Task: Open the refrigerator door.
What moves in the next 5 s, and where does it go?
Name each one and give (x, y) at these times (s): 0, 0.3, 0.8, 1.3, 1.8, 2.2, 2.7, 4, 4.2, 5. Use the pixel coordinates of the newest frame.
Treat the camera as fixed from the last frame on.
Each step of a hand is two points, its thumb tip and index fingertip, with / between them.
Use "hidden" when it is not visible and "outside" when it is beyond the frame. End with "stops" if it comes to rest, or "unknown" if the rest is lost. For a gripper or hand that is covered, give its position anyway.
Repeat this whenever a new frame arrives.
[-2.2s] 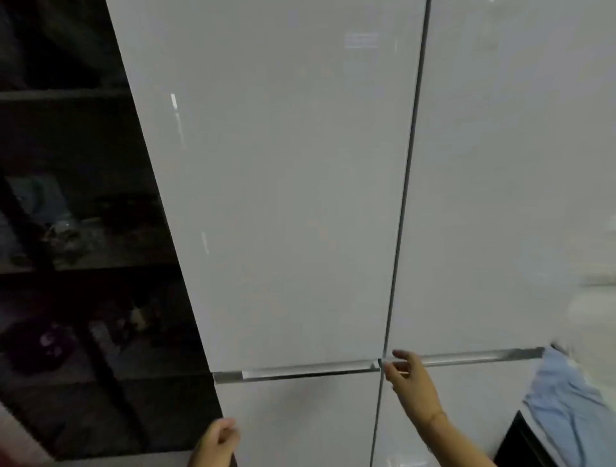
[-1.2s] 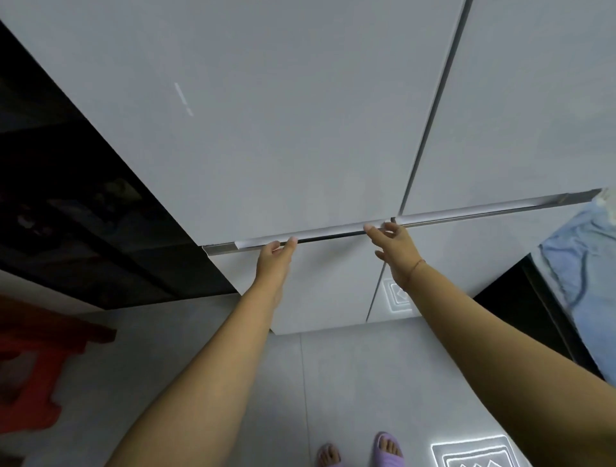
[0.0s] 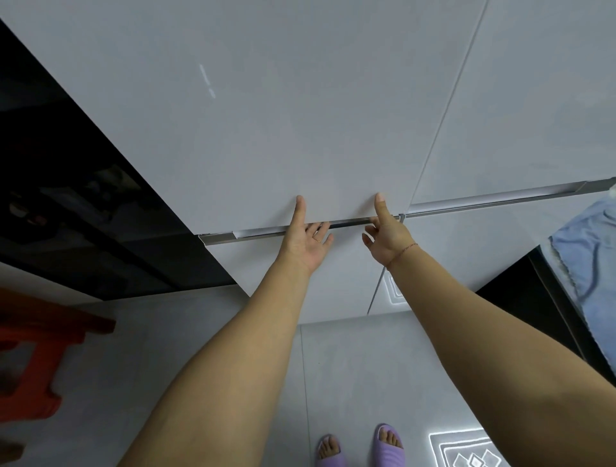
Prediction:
white refrigerator door: (265, 96) (275, 100) (275, 77) (226, 92) (8, 109) outside outside (174, 219) stops
white refrigerator door: (534, 96) (534, 96) (534, 96) (534, 96) (534, 96) (534, 96) (534, 96) (534, 96) (534, 96) outside
left hand: (305, 194)/(322, 208) (304, 208)/(324, 224) (310, 250)/(292, 259) (430, 394)/(292, 303) outside unknown
right hand: (375, 195)/(367, 211) (376, 221)/(370, 231) (395, 290)/(417, 244) (392, 414)/(398, 342) outside/(301, 405) outside outside (242, 351)/(264, 298) (376, 273)/(388, 244) (459, 175)/(442, 191)

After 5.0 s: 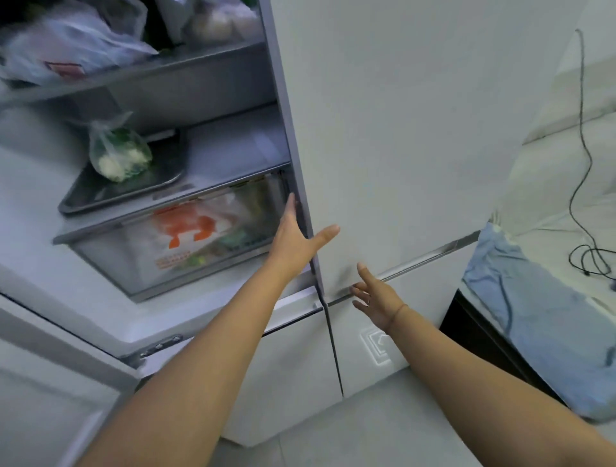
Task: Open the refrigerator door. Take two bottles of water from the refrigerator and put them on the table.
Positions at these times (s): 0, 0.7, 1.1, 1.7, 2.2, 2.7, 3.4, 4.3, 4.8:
white refrigerator door: (404, 116) (410, 140) (567, 165) hidden outside outside outside outside outside
left hand: (339, 225)/(292, 191) (369, 253)/(330, 237) (489, 343)/(426, 309) outside outside outside outside outside outside
right hand: (353, 266)/(349, 278) (376, 281)/(365, 289) (458, 341)/(455, 328) outside outside outside outside outside outside

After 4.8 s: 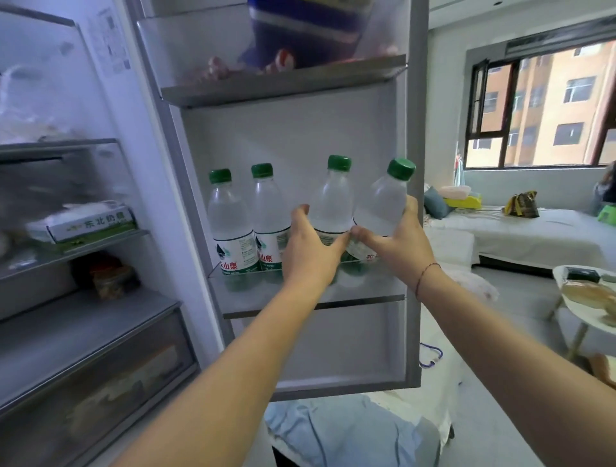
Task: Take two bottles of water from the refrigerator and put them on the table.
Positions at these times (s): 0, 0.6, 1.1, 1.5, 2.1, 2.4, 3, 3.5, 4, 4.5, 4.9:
green-capped water bottle: (380, 214) (385, 186) (319, 215) outside hidden hidden hidden hidden hidden hidden hidden
green-capped water bottle: (332, 217) (310, 188) (192, 234) outside hidden hidden hidden hidden hidden hidden hidden
left hand: (352, 225)/(309, 206) (337, 204)/(296, 179) (260, 272)/(178, 259) unknown
right hand: (353, 226)/(389, 195) (361, 189)/(402, 155) (310, 239)/(327, 172) unknown

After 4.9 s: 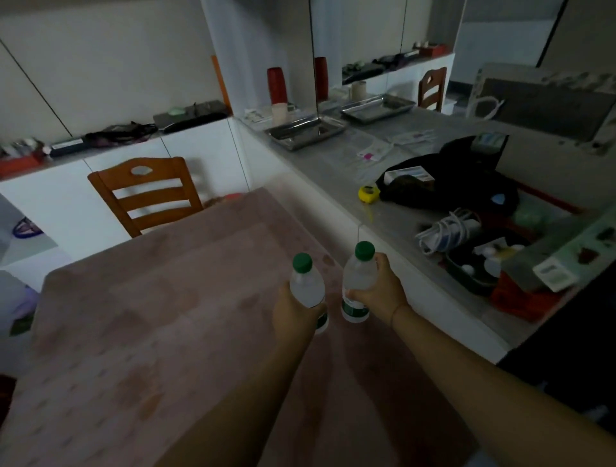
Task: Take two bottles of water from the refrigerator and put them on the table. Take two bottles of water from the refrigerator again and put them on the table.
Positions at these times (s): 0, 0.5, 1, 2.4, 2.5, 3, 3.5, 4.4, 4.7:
green-capped water bottle: (359, 283) (343, 270) (343, 270) (344, 270) (344, 270) (344, 270) hidden hidden hidden
left hand: (327, 303)/(303, 287) (326, 288)/(310, 283) (324, 291)/(317, 285) outside outside unknown
right hand: (344, 290)/(363, 259) (328, 275)/(343, 249) (329, 280)/(350, 247) outside outside unknown

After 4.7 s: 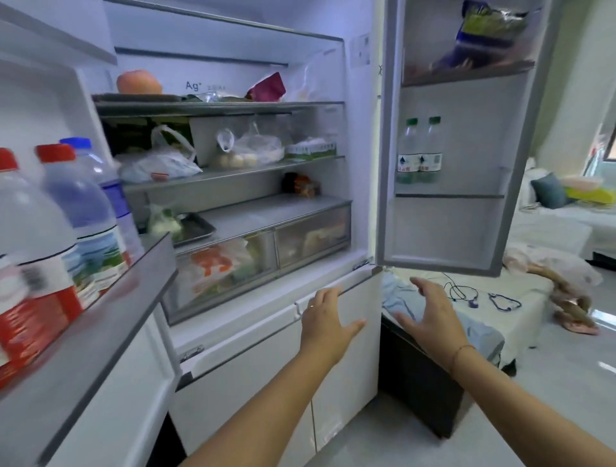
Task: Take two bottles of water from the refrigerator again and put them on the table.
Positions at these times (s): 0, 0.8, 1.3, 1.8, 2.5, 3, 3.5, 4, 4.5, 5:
green-capped water bottle: (408, 152) (408, 152) (409, 150) (407, 147) (329, 170) (238, 272) (208, 369) outside hidden hidden
green-capped water bottle: (431, 151) (431, 151) (431, 150) (430, 145) (355, 166) (271, 255) (237, 323) outside hidden hidden
left hand: (364, 316)/(339, 286) (410, 175)/(392, 158) (422, 156)/(403, 150) (418, 154)/(398, 147) (343, 171)/(321, 161) (255, 270)/(226, 262) (231, 356)/(187, 363) outside unknown
right hand: (394, 314)/(410, 281) (421, 165)/(441, 148) (422, 158)/(434, 148) (418, 155)/(432, 143) (348, 173)/(351, 158) (266, 266)/(265, 246) (240, 345)/(228, 314) outside unknown

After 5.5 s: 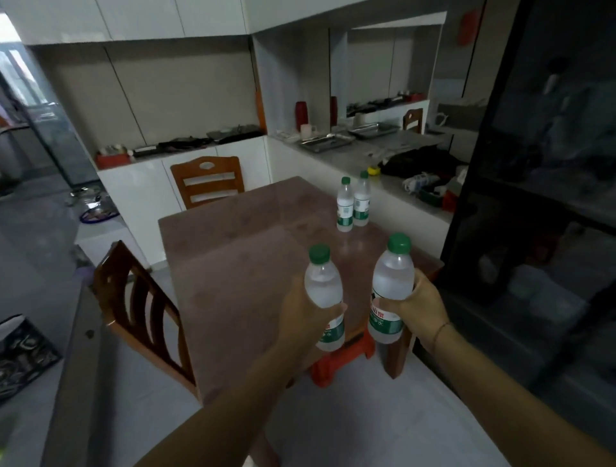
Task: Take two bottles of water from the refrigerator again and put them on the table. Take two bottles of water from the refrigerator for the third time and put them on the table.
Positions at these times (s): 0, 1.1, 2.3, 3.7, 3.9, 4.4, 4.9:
green-capped water bottle: (325, 298) (360, 200) (360, 200) (356, 228) (356, 228) hidden hidden
green-capped water bottle: (392, 289) (383, 206) (377, 208) (377, 208) (377, 208) hidden hidden
left hand: (347, 301)/(322, 282) (367, 212)/(358, 205) (373, 217)/(352, 210) (489, 419)/(461, 339) outside/(512, 394) outside unknown
right hand: (372, 303)/(390, 272) (376, 210)/(383, 200) (380, 209)/(399, 197) (515, 426)/(597, 419) outside unknown

